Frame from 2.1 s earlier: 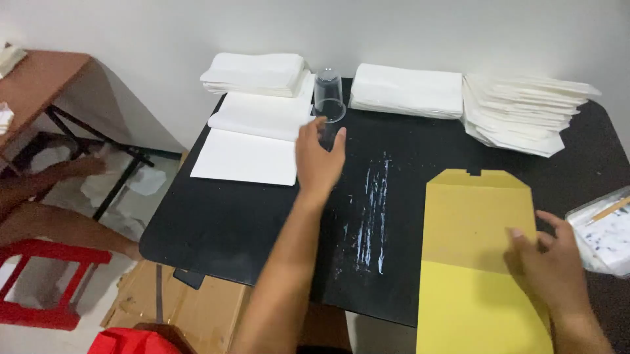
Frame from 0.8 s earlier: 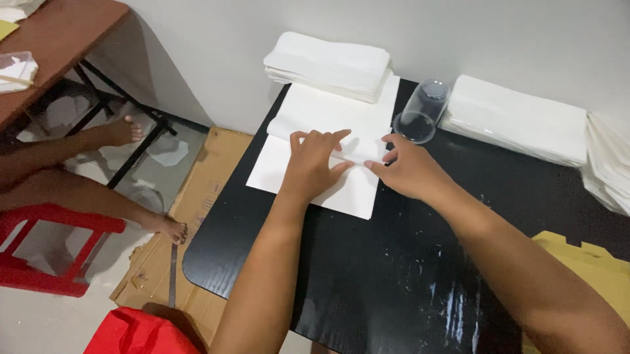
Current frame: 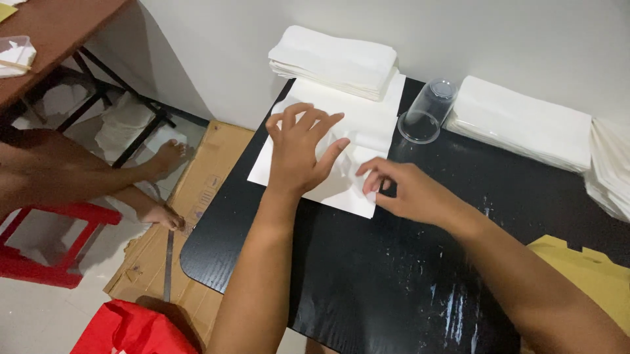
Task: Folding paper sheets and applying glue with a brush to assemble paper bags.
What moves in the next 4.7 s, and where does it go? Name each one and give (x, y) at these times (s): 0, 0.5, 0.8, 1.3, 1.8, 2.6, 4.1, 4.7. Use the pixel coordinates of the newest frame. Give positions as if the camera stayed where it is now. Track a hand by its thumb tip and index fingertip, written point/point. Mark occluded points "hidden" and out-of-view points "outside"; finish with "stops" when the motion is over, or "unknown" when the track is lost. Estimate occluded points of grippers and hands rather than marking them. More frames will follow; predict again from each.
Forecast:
white paper sheet: (343, 136) (332, 121) (336, 124) (333, 133) (336, 134) (329, 120) outside outside
left hand: (347, 139)/(340, 123) (318, 166)/(307, 164) (318, 150)/(294, 124) (325, 161)/(339, 121) (308, 168)/(317, 159) (292, 143)/(311, 145) outside outside
right hand: (375, 198)/(357, 172) (380, 152)/(395, 138) (371, 148)/(387, 125) (348, 214)/(364, 204) (361, 101)/(360, 71) (359, 91)/(356, 81) outside outside

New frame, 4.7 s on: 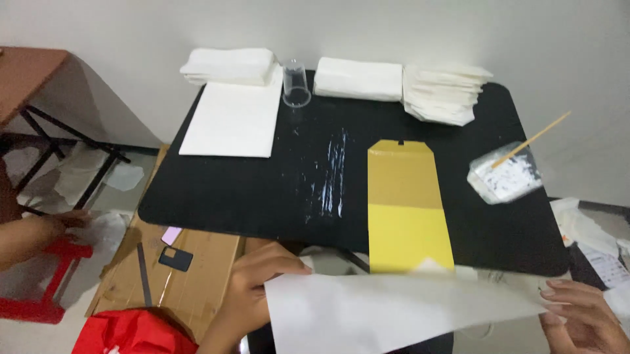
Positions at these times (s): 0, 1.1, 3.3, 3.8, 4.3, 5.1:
white paper sheet: (384, 313) (418, 194) (374, 155) (383, 165) (378, 163) (370, 155)
yellow cardboard template: (407, 207) (407, 207) hidden (280, 147) (294, 152) (371, 154)
left hand: (305, 278)/(310, 272) (370, 229)/(354, 228) unknown
right hand: (545, 308)/(551, 307) (479, 182)/(475, 184) (422, 127)/(422, 127) (403, 138)/(402, 142) (356, 150)/(346, 133) (408, 146)/(410, 128)

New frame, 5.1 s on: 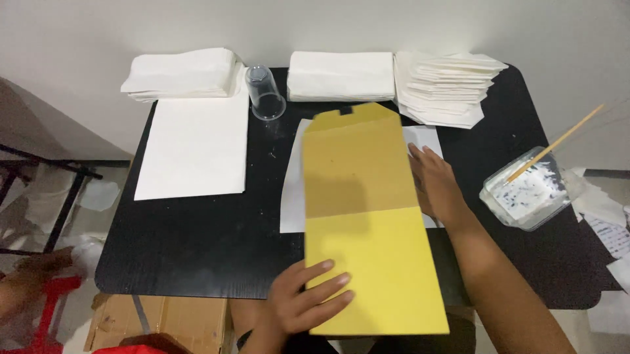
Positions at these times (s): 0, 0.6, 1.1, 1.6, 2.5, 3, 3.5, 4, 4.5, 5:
yellow cardboard template: (364, 214) (372, 224) (372, 228) stops
left hand: (345, 292)/(350, 294) (348, 287)/(368, 278) (321, 290)/(362, 286) (330, 308)/(363, 289) (331, 311)/(362, 290) (362, 310)/(368, 268) (389, 201)/(377, 160) stops
right hand: (408, 172)/(408, 146) (410, 173)/(406, 152) (410, 174)/(406, 153) (411, 175)/(408, 154) (412, 176)/(409, 154) (410, 176)/(407, 154) (408, 171)/(406, 152) (413, 167)/(428, 150) (434, 172)/(460, 143) (435, 164)/(445, 132)

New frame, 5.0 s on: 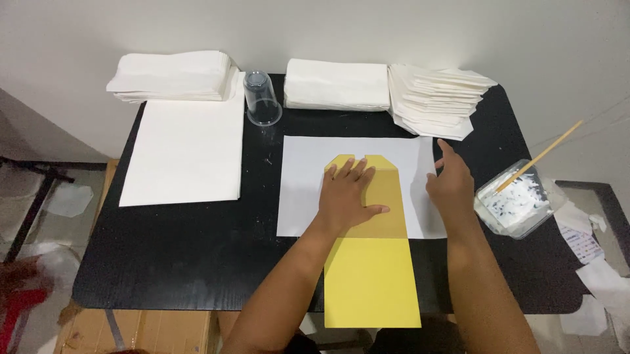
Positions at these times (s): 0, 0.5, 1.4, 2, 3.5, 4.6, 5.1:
white paper sheet: (361, 187) (348, 186) (353, 186) (352, 186) (348, 187) (352, 185) (360, 186)
left hand: (389, 207)/(373, 169) (365, 190)/(368, 166) (377, 192)/(370, 164) (371, 194)/(367, 168) (290, 145)/(291, 144) (310, 185)/(283, 165) (346, 173)/(334, 147)
right hand: (433, 174)/(442, 144) (373, 172)/(366, 142) (386, 202)/(391, 175) (366, 164)/(382, 150) stops

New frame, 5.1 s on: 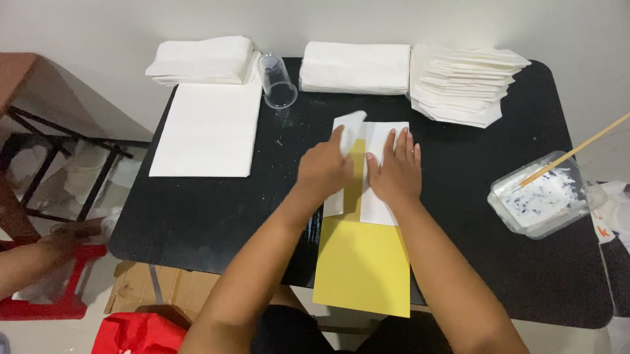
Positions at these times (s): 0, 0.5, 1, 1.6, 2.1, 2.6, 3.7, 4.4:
left hand: (346, 156)/(339, 130) (370, 157)/(361, 132) (369, 158)/(358, 136) (376, 157)/(369, 134) (358, 185)/(367, 167) (370, 187)/(368, 159) (364, 184)/(360, 166) (369, 184)/(366, 159)
right hand: (370, 151)/(392, 134) (373, 153)/(393, 133) (372, 156)/(391, 135) (376, 152)/(392, 134) (380, 149)/(392, 133) (378, 149)/(389, 134) (323, 145)/(332, 133) (385, 153)/(407, 155)

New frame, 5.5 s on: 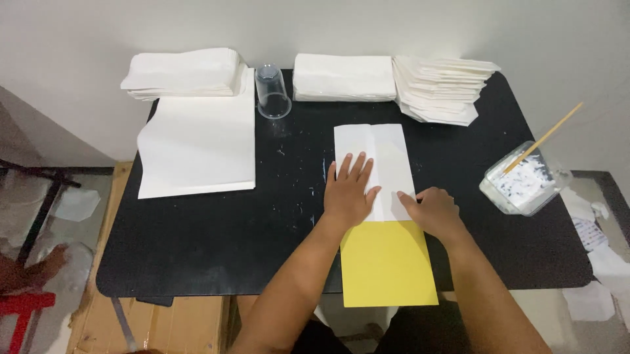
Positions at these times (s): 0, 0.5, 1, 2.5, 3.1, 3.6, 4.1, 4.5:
white paper sheet: (374, 173) (377, 169) (418, 175) (426, 189) (425, 188) (426, 189) (432, 188) (425, 189)
yellow cardboard template: (382, 224) (385, 222) (427, 237) (431, 245) stops
left hand: (380, 186)/(371, 162) (380, 184)/(371, 160) (429, 195)/(414, 165) (418, 179)/(396, 151) (437, 329)/(422, 257) (432, 321)/(422, 259) (429, 318)/(425, 273) (433, 287)/(433, 262)
right hand: (394, 195)/(415, 201) (408, 185)/(418, 184) (458, 197)/(453, 192) (432, 230)/(431, 208) (434, 214)/(431, 205) (435, 179)/(426, 183) (413, 172)/(399, 167) (380, 191)/(360, 185)

